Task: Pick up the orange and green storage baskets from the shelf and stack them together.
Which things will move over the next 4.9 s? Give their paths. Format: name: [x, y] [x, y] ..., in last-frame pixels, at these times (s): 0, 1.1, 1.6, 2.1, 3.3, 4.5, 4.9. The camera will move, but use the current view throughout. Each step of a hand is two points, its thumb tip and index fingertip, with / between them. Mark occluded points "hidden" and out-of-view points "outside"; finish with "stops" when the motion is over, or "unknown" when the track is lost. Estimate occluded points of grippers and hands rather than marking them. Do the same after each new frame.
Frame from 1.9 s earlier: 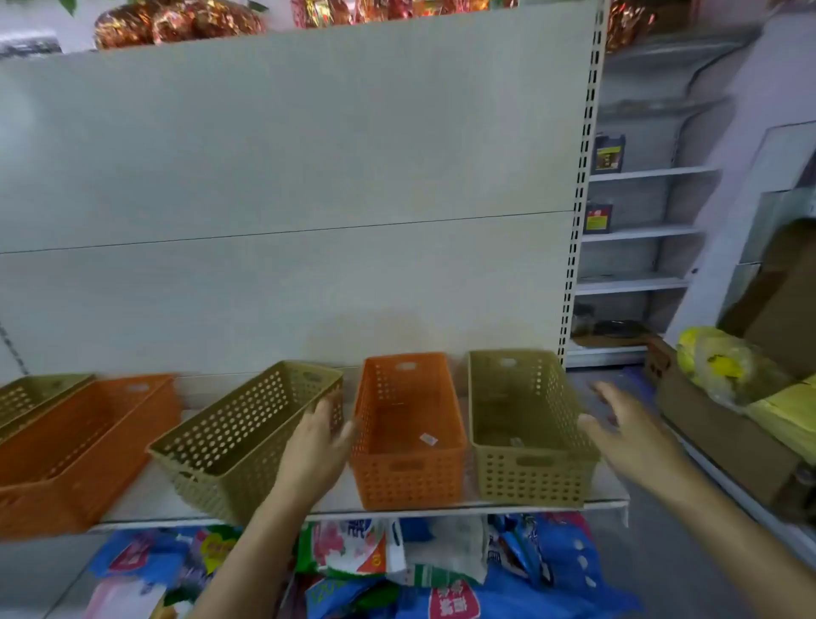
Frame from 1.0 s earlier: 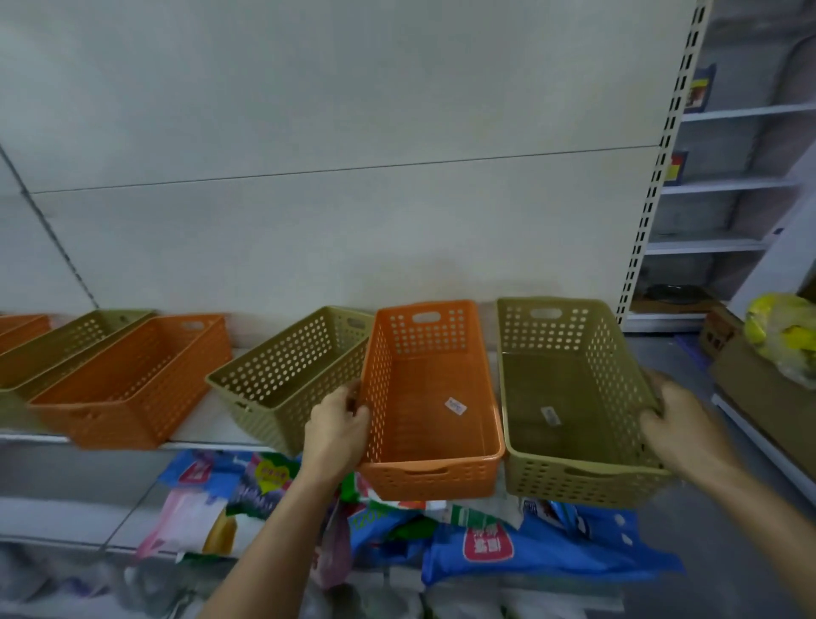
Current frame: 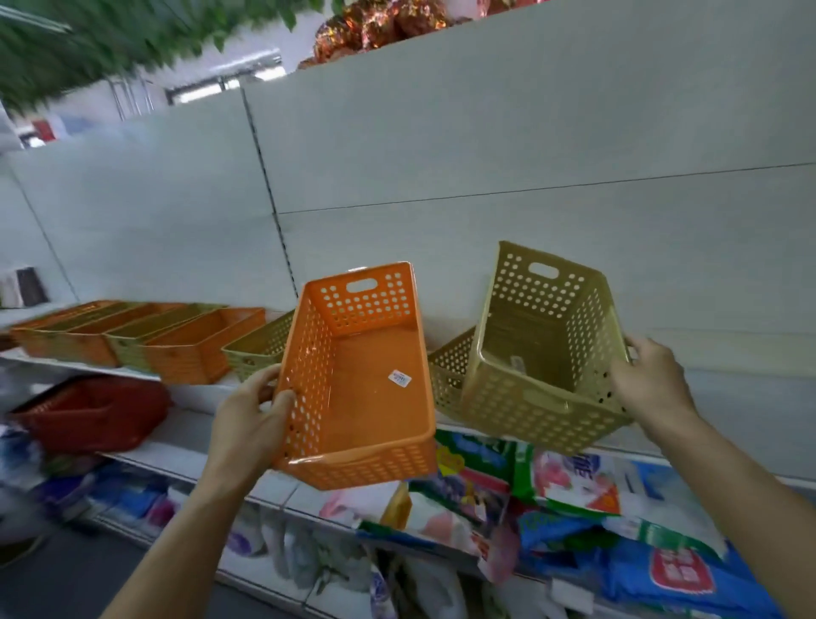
orange storage basket: [360, 376] [313, 302] [337, 347] [384, 346] [369, 374] stops
green storage basket: [542, 347] [457, 323] [457, 323] [460, 340] [480, 382] stops
orange storage basket: [351, 361] [351, 361] [347, 415] [403, 417] [413, 412] stops
green storage basket: [449, 370] [449, 370] [449, 370] [439, 399] hidden [473, 410] [473, 410]
orange storage basket: [204, 343] [204, 343] [204, 343] [204, 343] [210, 341] [223, 324] [305, 303]
green storage basket: [259, 345] [259, 345] [259, 345] [259, 345] [287, 356] [318, 324] [432, 316]
left hand: [288, 386]/[292, 359] [286, 304]/[295, 301] [308, 347]/[319, 339] [351, 346]/[360, 338] [189, 336]/[201, 340] [146, 323]/[154, 302] [229, 298]/[237, 280]
right hand: [604, 350]/[597, 341] [325, 351]/[332, 333] [400, 355]/[414, 329] [440, 370]/[435, 352] [282, 355]/[301, 341] [284, 329]/[292, 295] [392, 327]/[413, 284]

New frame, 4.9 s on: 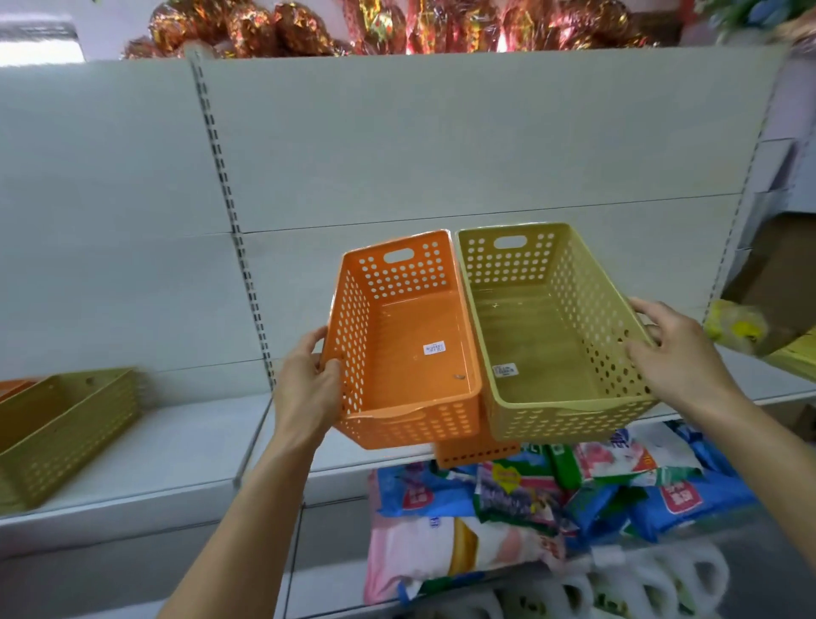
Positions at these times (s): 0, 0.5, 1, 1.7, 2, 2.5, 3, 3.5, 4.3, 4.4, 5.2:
orange storage basket: [405, 338] [457, 310] [458, 357] [474, 395] stops
green storage basket: [555, 329] [590, 299] [564, 335] [566, 360] stops
orange storage basket: [13, 388] [13, 388] [13, 388] [13, 388] [13, 388] [13, 388] [13, 388] outside outside outside [209, 431]
green storage basket: [61, 434] [61, 434] [61, 434] [61, 434] [61, 434] [61, 434] [61, 434] [136, 450] [125, 456] [136, 450] [411, 435]
left hand: [337, 345]/[328, 321] [413, 312]/[404, 296] [418, 357]/[407, 339] [487, 471]/[448, 443] [313, 557]/[288, 528] outside outside outside outside outside [126, 447]/[147, 423]
right hand: [624, 342]/[619, 297] [644, 310]/[640, 283] [611, 335]/[596, 322] [543, 456]/[525, 415] [383, 529]/[364, 481] [11, 586]/[8, 549] [7, 435]/[40, 410] [60, 427]/[87, 411] [42, 470]/[68, 436] [47, 468]/[77, 436] [420, 480]/[433, 424]

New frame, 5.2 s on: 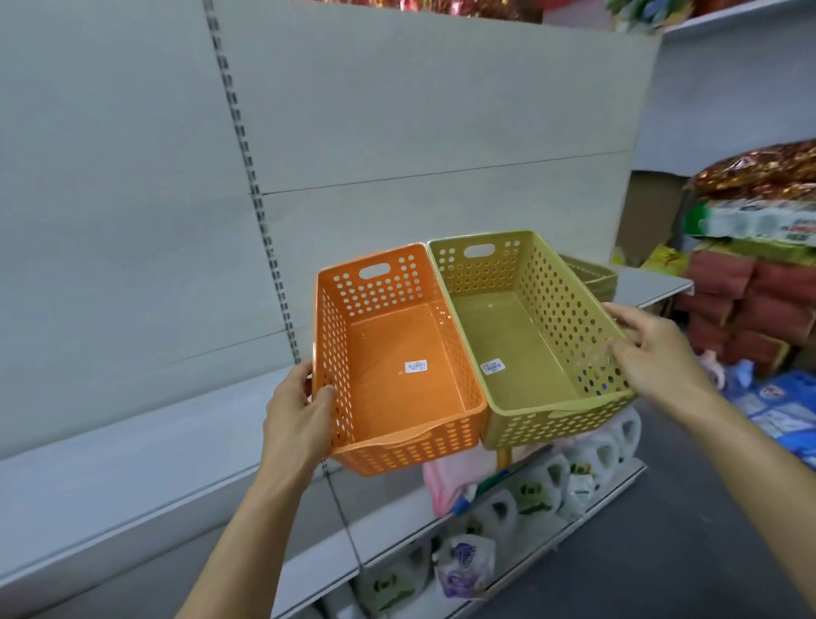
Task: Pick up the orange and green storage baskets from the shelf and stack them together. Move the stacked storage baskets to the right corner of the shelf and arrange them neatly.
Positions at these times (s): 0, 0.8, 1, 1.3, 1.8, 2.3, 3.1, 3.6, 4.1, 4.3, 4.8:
orange storage basket: [395, 357] [492, 236] [485, 261] [482, 278] [474, 282] stops
green storage basket: [533, 334] [601, 208] [580, 222] [551, 251] [526, 263] stops
left hand: [325, 387]/[339, 361] [476, 236]/[489, 230] [480, 251]/[494, 246] [489, 264]/[489, 261] [545, 295]/[521, 283] [474, 429]/[437, 419] outside outside outside outside outside
right hand: [606, 337]/[593, 304] [656, 203]/[648, 186] [634, 216]/[627, 203] [611, 239]/[596, 231] [606, 279]/[592, 260] [501, 402]/[470, 384] outside outside outside outside outside

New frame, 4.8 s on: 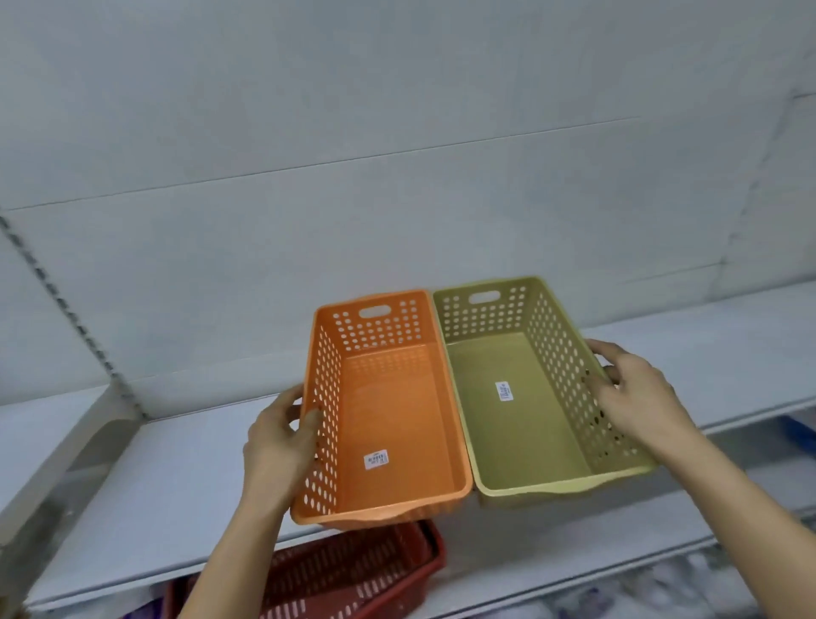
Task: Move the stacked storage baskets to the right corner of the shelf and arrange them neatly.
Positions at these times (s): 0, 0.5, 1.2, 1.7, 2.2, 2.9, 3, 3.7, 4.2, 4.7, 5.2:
orange storage basket: [383, 408] [676, 391] outside outside outside outside outside outside outside outside outside
green storage basket: [535, 389] outside outside outside outside outside outside outside outside stops
left hand: [315, 403]/[316, 382] [646, 379]/[629, 353] outside outside outside outside outside outside outside outside outside
right hand: [591, 376]/[576, 342] outside outside outside outside outside outside outside outside outside outside

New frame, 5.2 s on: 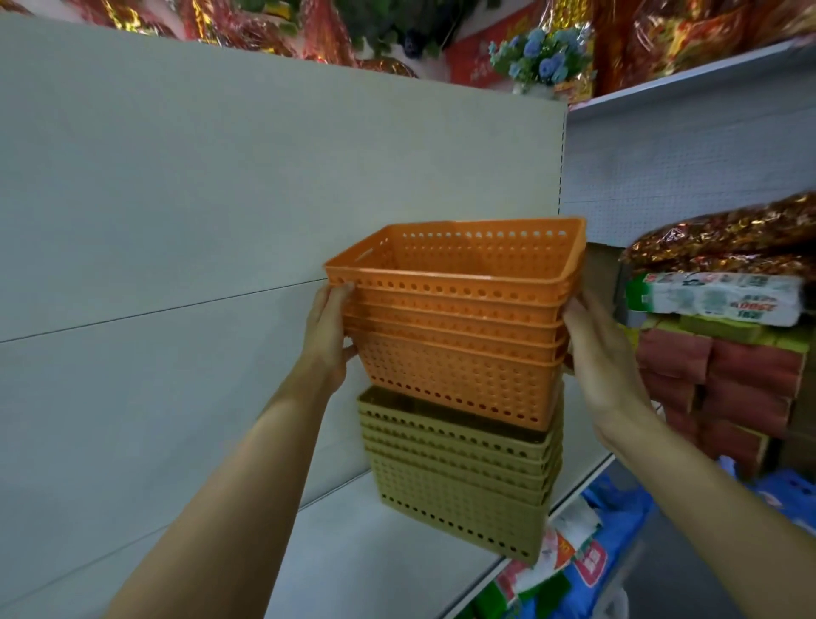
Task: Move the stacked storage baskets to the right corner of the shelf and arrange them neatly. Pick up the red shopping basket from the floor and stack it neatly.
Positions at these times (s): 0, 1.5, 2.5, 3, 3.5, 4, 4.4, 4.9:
orange storage basket: [453, 338] [600, 362] [593, 331] [593, 331] hidden hidden hidden hidden
green storage basket: [456, 462] [622, 412] [600, 378] [600, 378] hidden hidden hidden hidden
orange storage basket: [455, 376] [596, 377] [596, 343] [596, 343] hidden hidden hidden hidden
green storage basket: [459, 504] [632, 441] [606, 408] [606, 408] hidden hidden hidden hidden
orange storage basket: [453, 322] [597, 352] [589, 321] [589, 321] hidden hidden hidden hidden
green storage basket: [456, 448] [620, 402] [598, 369] [598, 369] hidden hidden hidden hidden
orange storage basket: [453, 304] [610, 336] [586, 311] [586, 311] hidden hidden hidden hidden
green storage basket: [456, 435] [622, 390] [597, 360] [597, 360] hidden hidden hidden hidden
orange storage basket: [459, 262] [586, 309] [566, 290] [566, 290] hidden hidden hidden hidden
green storage basket: [456, 416] [608, 386] [597, 353] [597, 353] hidden hidden hidden hidden
left hand: [351, 279]/[355, 277] [615, 349]/[546, 344] [647, 384]/[601, 369] outside unknown
right hand: [570, 294]/[547, 277] [673, 320]/[661, 309] [671, 373]/[657, 345] outside unknown

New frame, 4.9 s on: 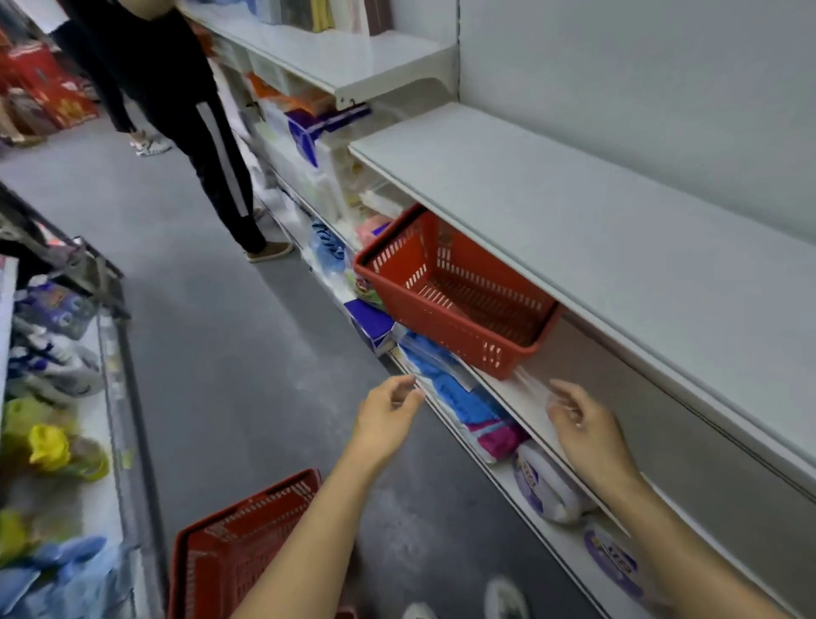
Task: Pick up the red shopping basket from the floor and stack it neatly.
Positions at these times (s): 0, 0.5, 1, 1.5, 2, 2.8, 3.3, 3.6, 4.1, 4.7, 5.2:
red shopping basket: [456, 291] [447, 294] [419, 329] [287, 476] [209, 541] [238, 555] [247, 560] [247, 560] [247, 560] [247, 560] hidden
red shopping basket: outside outside outside outside outside outside outside outside outside outside [247, 558]
left hand: [422, 386]/[420, 375] [452, 302]/[437, 306] [395, 374]/[381, 366] [252, 555]/[229, 560] outside [225, 617]/outside outside outside outside outside outside
right hand: [551, 402]/[546, 381] [529, 336]/[527, 339] [489, 382]/[489, 371] [382, 487]/[379, 466] [286, 527]/[285, 512] [301, 555]/[302, 537] outside outside/[304, 610] outside outside [267, 533]/[280, 505]

